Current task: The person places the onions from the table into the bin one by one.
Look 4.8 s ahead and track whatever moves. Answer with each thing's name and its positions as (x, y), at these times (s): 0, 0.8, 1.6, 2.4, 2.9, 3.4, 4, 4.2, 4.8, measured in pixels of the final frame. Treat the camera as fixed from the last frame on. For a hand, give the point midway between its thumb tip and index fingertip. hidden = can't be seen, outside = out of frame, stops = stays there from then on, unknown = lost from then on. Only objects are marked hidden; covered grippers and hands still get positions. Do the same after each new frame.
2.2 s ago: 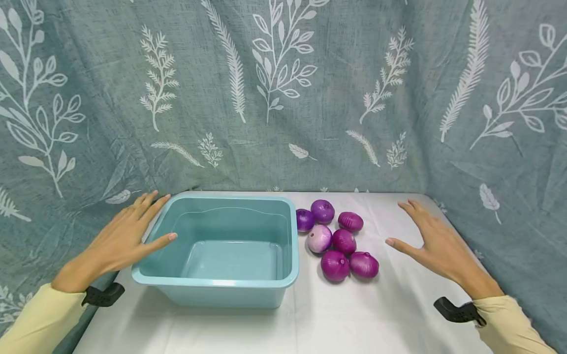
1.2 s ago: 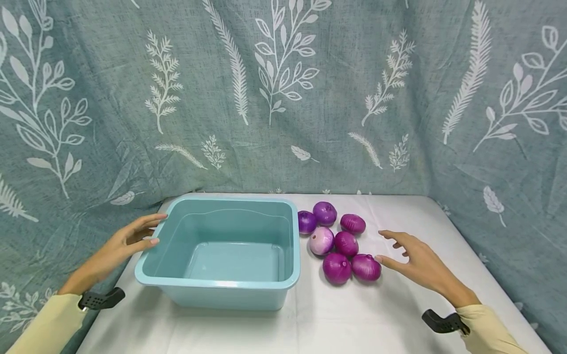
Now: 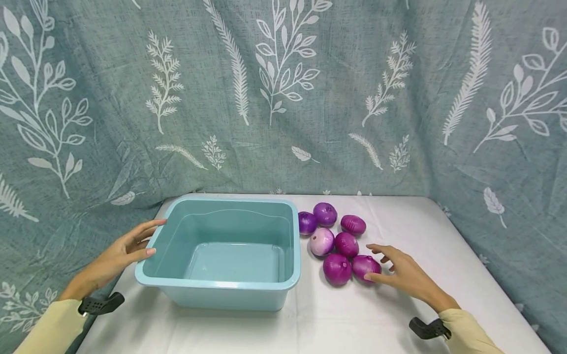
striped purple onion: (366, 268) (366, 268) (367, 265) (356, 239) (332, 224) (307, 221) (289, 228) (205, 246) (205, 246)
right hand: (369, 257) (367, 260) (369, 261) (360, 233) (337, 222) (314, 221) (297, 226) (301, 228) (344, 241)

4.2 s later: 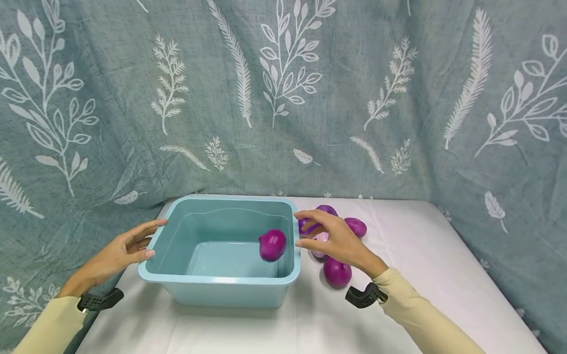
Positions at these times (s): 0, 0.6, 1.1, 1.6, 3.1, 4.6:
round purple onion: (337, 272) (337, 272) (337, 272) (336, 270) (333, 236) (286, 229)
right hand: (303, 228) (344, 243) (345, 259) (340, 266) (338, 234) (294, 228)

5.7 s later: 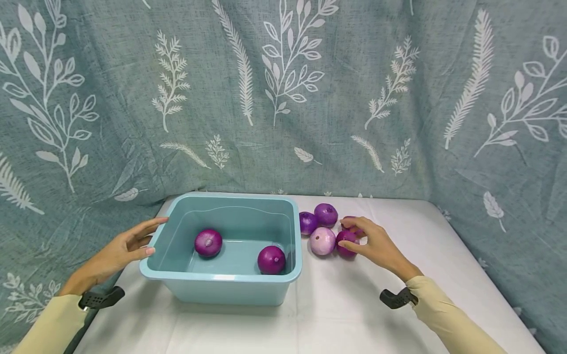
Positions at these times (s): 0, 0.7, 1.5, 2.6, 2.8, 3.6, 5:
dark magenta onion: (347, 245) (347, 243) (350, 243) (351, 230) (349, 228) (328, 216) (288, 219)
right hand: (344, 231) (353, 240) (354, 240) (355, 229) (352, 225) (333, 216) (298, 216)

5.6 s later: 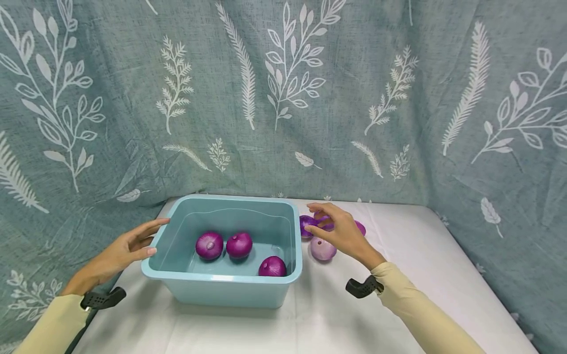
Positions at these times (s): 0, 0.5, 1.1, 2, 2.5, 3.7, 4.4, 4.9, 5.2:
flat purple onion: (359, 228) (359, 228) (359, 228) (354, 229) (355, 228) (336, 215) (320, 207) (309, 206) (301, 211)
right hand: (313, 217) (344, 217) (355, 221) (359, 224) (359, 224) (340, 214) (327, 207) (317, 206) (310, 212)

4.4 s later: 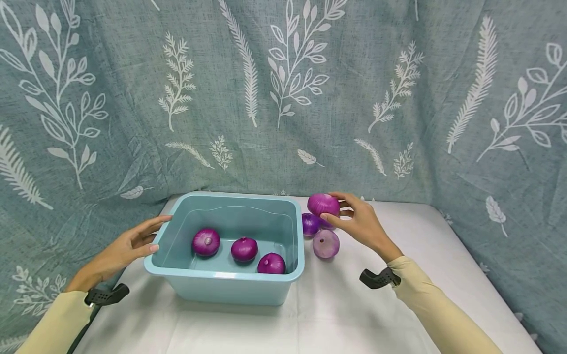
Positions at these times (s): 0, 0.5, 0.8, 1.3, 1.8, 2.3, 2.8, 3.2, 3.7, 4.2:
flat purple onion: (323, 206) (312, 205) (303, 209) (292, 218) (266, 247) stops
right hand: (330, 205) (319, 204) (312, 210) (301, 218) (302, 219) (324, 221) (336, 233) stops

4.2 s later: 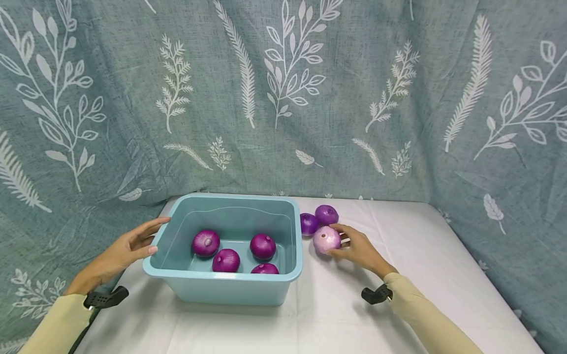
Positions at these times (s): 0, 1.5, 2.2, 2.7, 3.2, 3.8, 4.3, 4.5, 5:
pale pink onion: (327, 241) (316, 214) (298, 216) (289, 222) (283, 224) (273, 253) stops
right hand: (334, 237) (325, 212) (309, 216) (300, 221) (296, 222) (319, 211) (334, 211) stops

